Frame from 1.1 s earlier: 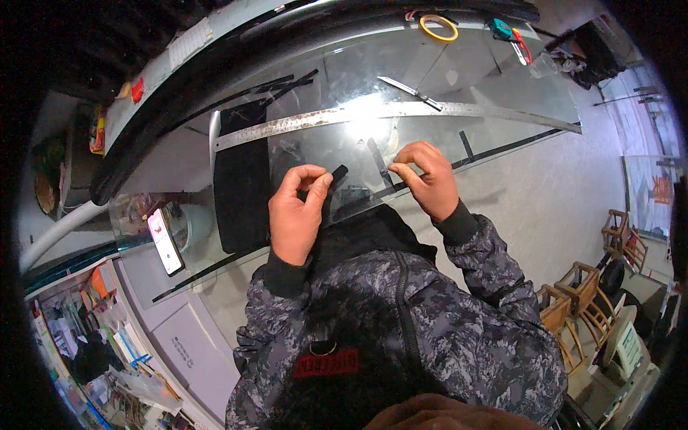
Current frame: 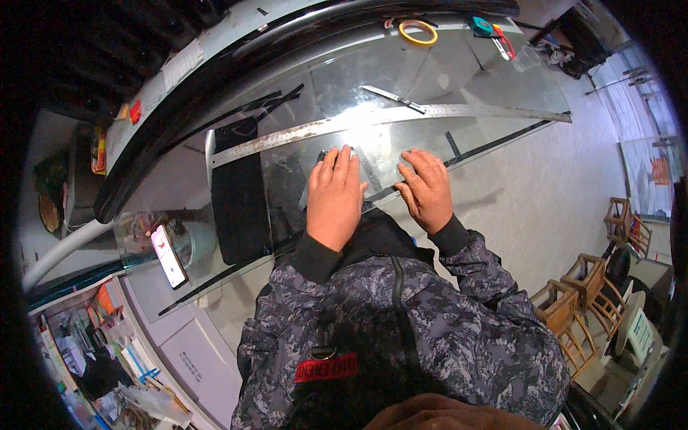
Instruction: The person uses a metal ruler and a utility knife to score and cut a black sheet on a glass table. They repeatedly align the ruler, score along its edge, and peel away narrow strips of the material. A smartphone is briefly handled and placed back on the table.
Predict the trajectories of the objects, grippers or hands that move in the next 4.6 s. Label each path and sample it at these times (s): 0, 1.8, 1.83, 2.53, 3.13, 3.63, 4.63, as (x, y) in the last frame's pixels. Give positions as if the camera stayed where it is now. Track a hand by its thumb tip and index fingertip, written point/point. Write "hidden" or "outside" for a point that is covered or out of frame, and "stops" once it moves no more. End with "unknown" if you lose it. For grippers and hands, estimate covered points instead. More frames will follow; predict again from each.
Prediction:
short black film strip: (321, 157) (315, 181) stops
left hand: (361, 183)/(353, 158) (374, 203)/(401, 191) (374, 204)/(402, 191) (345, 196)/(371, 190) (309, 216)/(338, 207) (273, 259)/(276, 257) (257, 264)/(260, 260)
right hand: (396, 186)/(400, 166) (393, 169)/(375, 159) (399, 169)/(379, 161) (353, 181)/(335, 187) (321, 216)/(308, 228) (365, 242)/(363, 250) (373, 218)/(373, 227)

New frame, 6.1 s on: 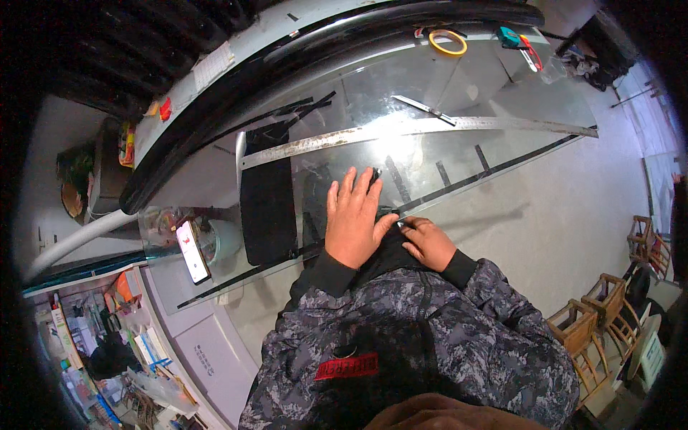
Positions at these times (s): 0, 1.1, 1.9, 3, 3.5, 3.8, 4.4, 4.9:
short black film strip: (374, 176) (373, 197) (379, 223) (370, 228) (353, 224) (338, 204) stops
left hand: (390, 216)/(375, 181) (366, 234)/(364, 205) (353, 232)/(356, 224) (357, 235)/(367, 211) (383, 222)/(380, 209) (368, 201)/(368, 198) (358, 201)/(359, 197) (358, 204)/(358, 199)
right hand: (403, 245)/(400, 228) (382, 240)/(369, 222) (398, 232)/(395, 207) (395, 219)/(388, 221) (391, 218)/(387, 224) (397, 199)/(394, 204) (391, 182)/(378, 182) (389, 182)/(386, 188)

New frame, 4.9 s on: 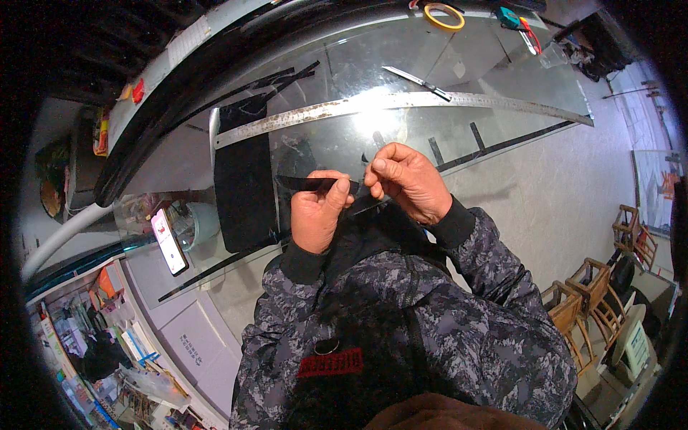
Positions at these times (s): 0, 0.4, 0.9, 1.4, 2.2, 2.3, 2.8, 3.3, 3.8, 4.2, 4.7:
short black film strip: (317, 184) (320, 183) (322, 179) (322, 185) (315, 177) (316, 179) (331, 179) (314, 182) (306, 179) (311, 183) (311, 188)
left hand: (344, 182)/(343, 177) (348, 184)/(347, 178) (355, 187)/(352, 176) (350, 188)/(349, 181) (342, 186)/(343, 182) (342, 185)/(343, 185) (340, 184)/(343, 178) (346, 186)/(339, 164) (337, 170)/(336, 164) (335, 170)/(334, 166) (341, 175)/(340, 172)
right hand: (378, 159)/(374, 166) (368, 178)/(361, 181) (370, 186)/(363, 186) (357, 195)/(354, 190) (349, 196)/(350, 193) (350, 196)/(351, 194) (362, 188)/(376, 185) (350, 173)/(352, 170) (349, 176)/(347, 174) (352, 166)/(350, 170) (355, 181)/(351, 178)

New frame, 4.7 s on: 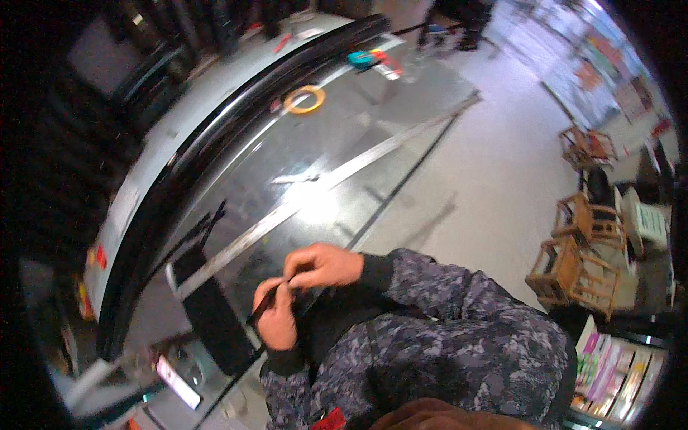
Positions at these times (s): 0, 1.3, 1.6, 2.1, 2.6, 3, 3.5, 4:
short black film strip: (264, 304) (270, 291) (268, 263) (266, 152) stops
black film sheet: (212, 315) (212, 315) (212, 315) (212, 309) (231, 313) (235, 322) (242, 332) (255, 331)
slim silver utility knife: (300, 178) (300, 178) (300, 178) (300, 178) (298, 180) (298, 188) (299, 200) (300, 200)
left hand: (282, 284)/(282, 282) (289, 280)/(289, 273) (284, 280)/(285, 273) (267, 312)/(232, 303) (292, 343)/(258, 322) (303, 298)/(273, 281) (313, 334)/(277, 304) (303, 319)/(270, 300)
right hand: (293, 285)/(289, 284) (300, 286)/(300, 277) (289, 262)/(297, 262) (292, 178)/(292, 158) (313, 189)/(302, 174) (319, 189)/(303, 179) (313, 199)/(303, 194) (311, 199)/(303, 194)

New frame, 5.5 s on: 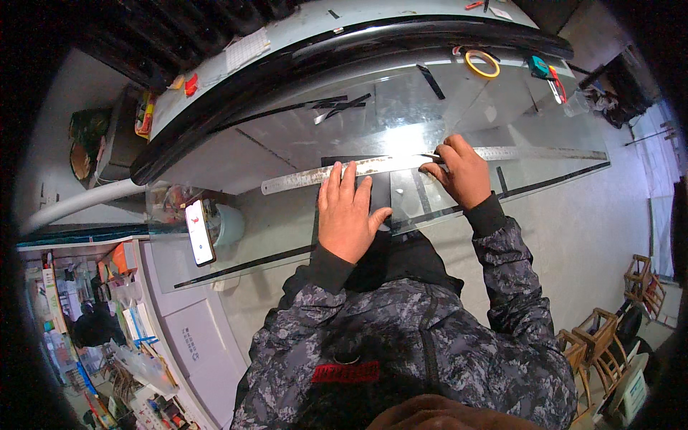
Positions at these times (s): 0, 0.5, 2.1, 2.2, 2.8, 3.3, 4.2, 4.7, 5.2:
slim silver utility knife: (436, 157) (433, 162) (415, 169) (416, 168) (385, 146) (388, 128) (386, 135) (403, 136) (404, 129)
right hand: (424, 166)/(441, 154) (422, 174)/(445, 169) (417, 178)/(422, 167) (416, 178)/(422, 168) (399, 161)/(388, 142) (405, 146)/(391, 123) (408, 150)/(394, 131) (420, 159)/(410, 135) (420, 144)/(413, 127)

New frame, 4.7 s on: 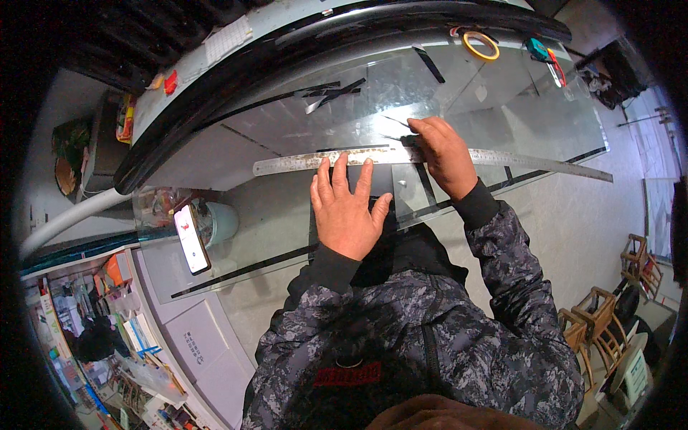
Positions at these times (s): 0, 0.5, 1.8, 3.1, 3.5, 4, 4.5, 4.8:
slim silver utility knife: (406, 125) (407, 116) (407, 117) (405, 118) (406, 118) (403, 122) (343, 149) (339, 149)
right hand: (421, 146)/(410, 122) (420, 131)/(412, 113) (422, 136)/(413, 113) (416, 133)/(411, 115) (417, 135)/(411, 116) (415, 139)/(408, 117) (362, 157)/(356, 145) (357, 157)/(351, 146)

